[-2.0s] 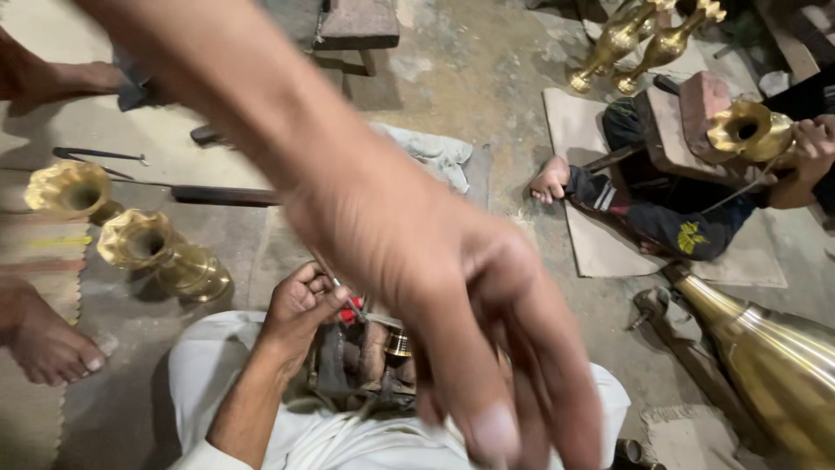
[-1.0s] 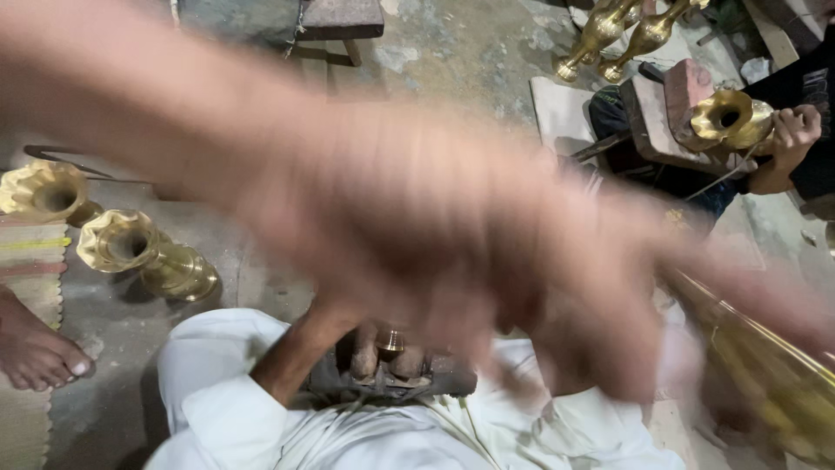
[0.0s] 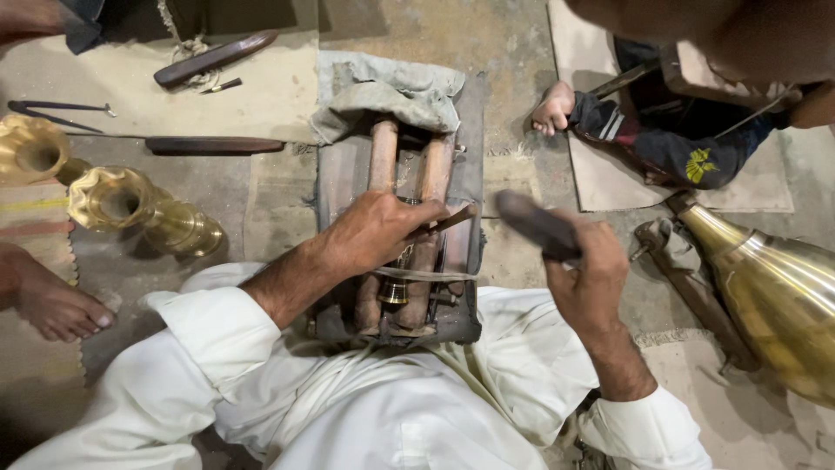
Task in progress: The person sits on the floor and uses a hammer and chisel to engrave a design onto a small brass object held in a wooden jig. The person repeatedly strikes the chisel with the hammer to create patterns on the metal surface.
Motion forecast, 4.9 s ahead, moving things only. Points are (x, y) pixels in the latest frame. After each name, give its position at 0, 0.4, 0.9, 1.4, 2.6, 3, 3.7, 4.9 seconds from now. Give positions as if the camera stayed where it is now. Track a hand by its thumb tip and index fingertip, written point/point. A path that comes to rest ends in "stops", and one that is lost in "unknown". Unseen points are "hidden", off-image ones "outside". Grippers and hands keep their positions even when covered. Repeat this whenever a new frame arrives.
dark wooden striking stick: (555, 235) (555, 231) (534, 229) (547, 229) (518, 246) (555, 242) (569, 228) (535, 237)
thin metal chisel: (438, 225) (437, 224) (435, 223) (441, 219) (423, 236) (433, 238) (429, 237) (424, 233)
left hand: (428, 238)/(441, 213) (422, 232)/(435, 211) (425, 233)/(435, 213) (423, 235)/(442, 208) (408, 247)/(426, 224) (419, 247)/(430, 228) (401, 247)/(432, 226) (417, 249)/(422, 223)
right hand: (549, 248)/(556, 212) (543, 241)/(554, 209) (537, 248)/(540, 216) (546, 241)/(557, 218) (517, 262)/(525, 230) (560, 252)/(558, 213) (556, 243)/(565, 202) (536, 253)/(533, 220)

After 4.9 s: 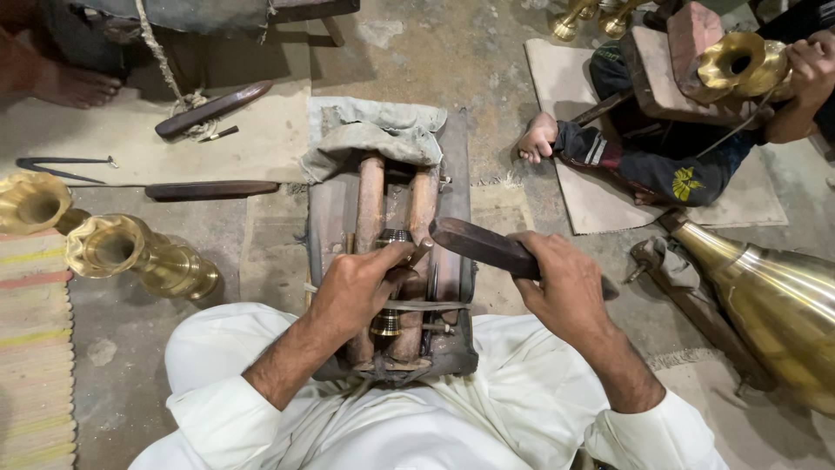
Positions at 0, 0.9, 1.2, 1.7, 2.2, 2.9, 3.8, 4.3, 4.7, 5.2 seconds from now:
dark wooden striking stick: (518, 258) (538, 244) (556, 231) (560, 244) (535, 242) (531, 223) (535, 221) (518, 231) (404, 228) (421, 213)
thin metal chisel: (412, 260) (427, 259) (428, 259) (428, 256) (407, 269) (402, 270) (396, 268) (379, 270) (325, 267) (369, 265)
left hand: (407, 276)/(410, 250) (411, 279)/(424, 250) (425, 274)/(425, 249) (421, 273)/(424, 249) (407, 283)/(406, 255) (407, 280)/(402, 255) (406, 281)/(401, 251) (389, 277)/(390, 257) (344, 287)/(334, 264) (381, 283)/(382, 255)
right hand: (521, 273)/(515, 242) (549, 258)/(535, 222) (551, 253)/(539, 218) (559, 252)/(545, 224) (541, 259)/(528, 223) (538, 232)/(512, 201) (538, 229)/(513, 201) (521, 245)/(505, 213) (392, 258)/(406, 234) (414, 262)/(432, 234)

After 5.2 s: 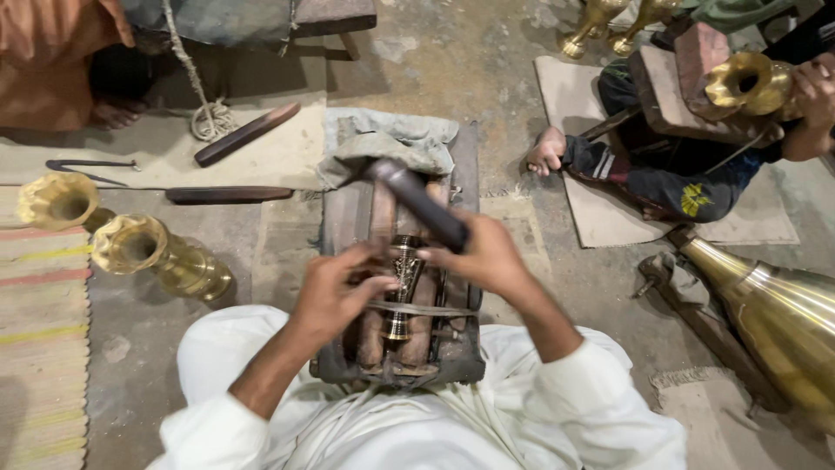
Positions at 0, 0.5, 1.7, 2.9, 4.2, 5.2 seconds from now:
dark wooden striking stick: (431, 213) (537, 254) (554, 248) (416, 233) (549, 270) (543, 265)
thin metal chisel: (378, 262) (427, 265) (430, 265) (329, 271) (442, 269) (440, 267)
left hand: (390, 280)/(391, 253) (415, 282)/(426, 255) (418, 280)/(429, 254) (344, 299)/(339, 273) (421, 284)/(436, 261) (429, 283)/(433, 261)
right hand: (422, 260)/(440, 234) (518, 271)/(531, 241) (542, 255)/(548, 225) (403, 259)/(420, 235) (550, 280)/(546, 250) (548, 276)/(542, 247)

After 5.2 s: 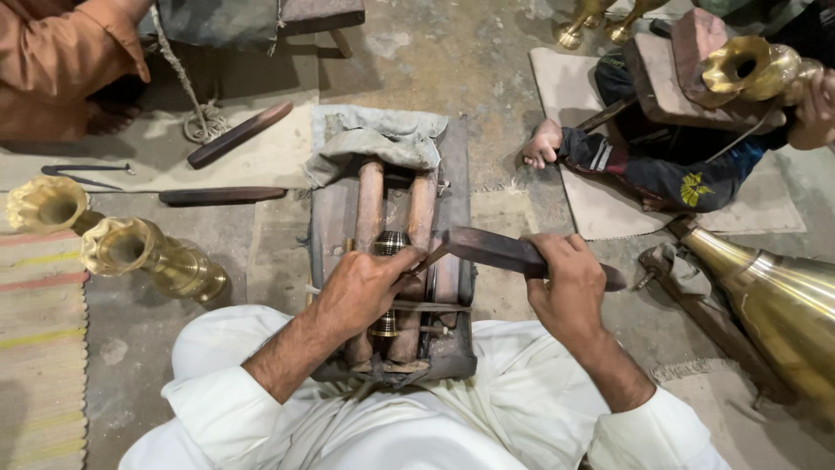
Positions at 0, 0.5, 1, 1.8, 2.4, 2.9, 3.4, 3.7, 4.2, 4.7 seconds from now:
dark wooden striking stick: (528, 258) (522, 247) (533, 247) (549, 245) (527, 253) (524, 239) (519, 251) (525, 252) (515, 268) (479, 259)
thin metal chisel: (424, 262) (416, 263) (415, 261) (410, 266) (398, 263) (404, 261) (403, 264) (405, 264) (334, 229) (389, 260)
left hand: (414, 279)/(417, 256) (403, 280)/(411, 255) (399, 278)/(410, 252) (384, 282)/(410, 257) (388, 282)/(398, 252) (392, 279)/(403, 254) (392, 279)/(405, 256) (385, 281)/(403, 258) (350, 253)/(340, 226) (393, 275)/(386, 246)
right hand: (534, 269)/(526, 240) (528, 262)/(521, 235) (536, 261)/(526, 228) (516, 250)/(527, 236) (533, 267)/(523, 236) (526, 257)/(522, 222) (528, 265)/(514, 236) (528, 268)/(519, 232) (514, 265)/(494, 262) (472, 292)/(476, 267)

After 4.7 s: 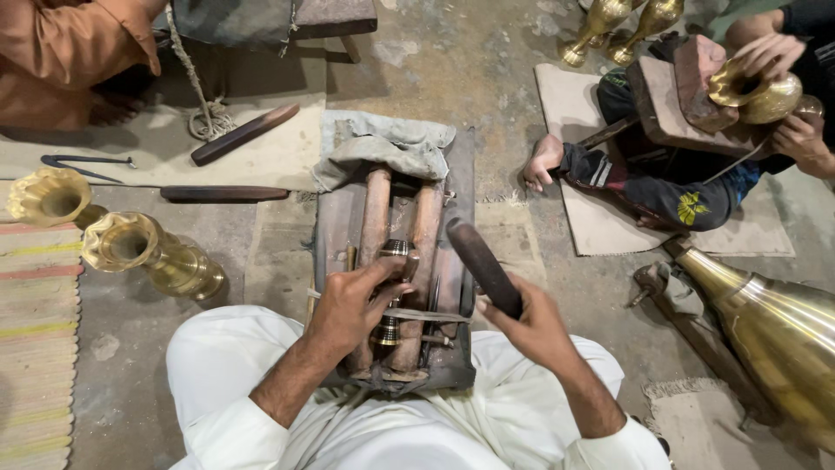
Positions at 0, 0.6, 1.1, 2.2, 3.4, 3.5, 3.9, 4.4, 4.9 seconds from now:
dark wooden striking stick: (489, 274) (524, 272) (525, 246) (526, 233) (512, 237) (508, 240) (507, 237) (518, 217) (520, 221)
left hand: (406, 287)/(402, 257) (410, 295)/(415, 269) (406, 292)/(408, 264) (400, 292)/(405, 263) (399, 285)/(398, 258) (399, 284)/(398, 255) (400, 285)/(402, 259) (400, 285)/(399, 258) (396, 280)/(395, 254)
right hand: (481, 306)/(485, 282) (531, 281)/(522, 253) (523, 255)/(527, 228) (520, 249)/(526, 219) (531, 249)/(513, 220) (524, 246)/(505, 225) (527, 244)/(509, 223) (523, 238)/(524, 206) (530, 228)/(523, 199)

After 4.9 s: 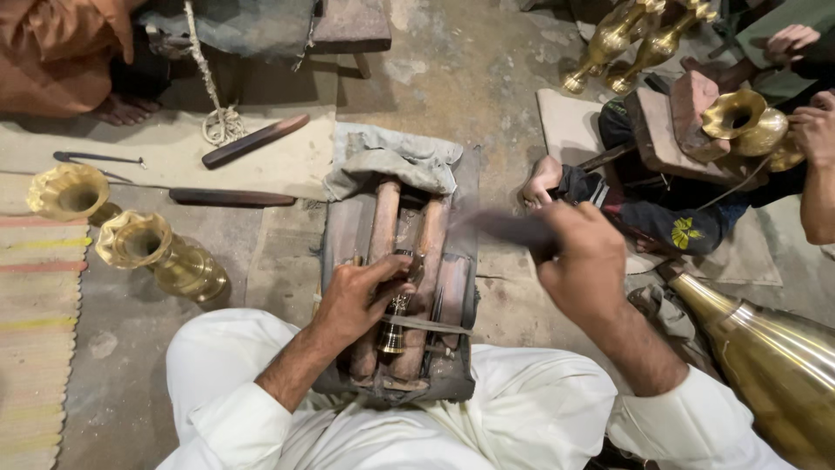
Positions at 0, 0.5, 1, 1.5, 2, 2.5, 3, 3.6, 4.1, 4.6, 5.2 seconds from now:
dark wooden striking stick: (532, 235) (501, 257) (520, 248) (532, 235) (538, 255) (541, 257) (548, 261) (413, 250) (458, 264) (541, 282) (529, 290)
thin metal chisel: (408, 272) (408, 267) (412, 266) (413, 270) (409, 268) (409, 269) (410, 265) (353, 255) (396, 260) (442, 274) (439, 277)
left hand: (409, 288)/(408, 262) (404, 286)/(407, 257) (408, 288)/(410, 262) (405, 290)/(411, 264) (404, 288)/(411, 266) (402, 287)/(410, 261) (409, 282)/(418, 260) (365, 282)/(361, 258) (406, 283)/(408, 250) (422, 286)/(442, 265) (423, 290)/(440, 267)
right hand: (541, 242)/(536, 214) (509, 278)/(510, 251) (534, 263)/(522, 232) (535, 254)/(531, 216) (546, 264)/(530, 233) (549, 274)/(534, 236) (553, 275)/(533, 244) (401, 276)/(423, 259) (437, 287)/(444, 267) (519, 300)/(541, 279) (541, 306)/(544, 275)

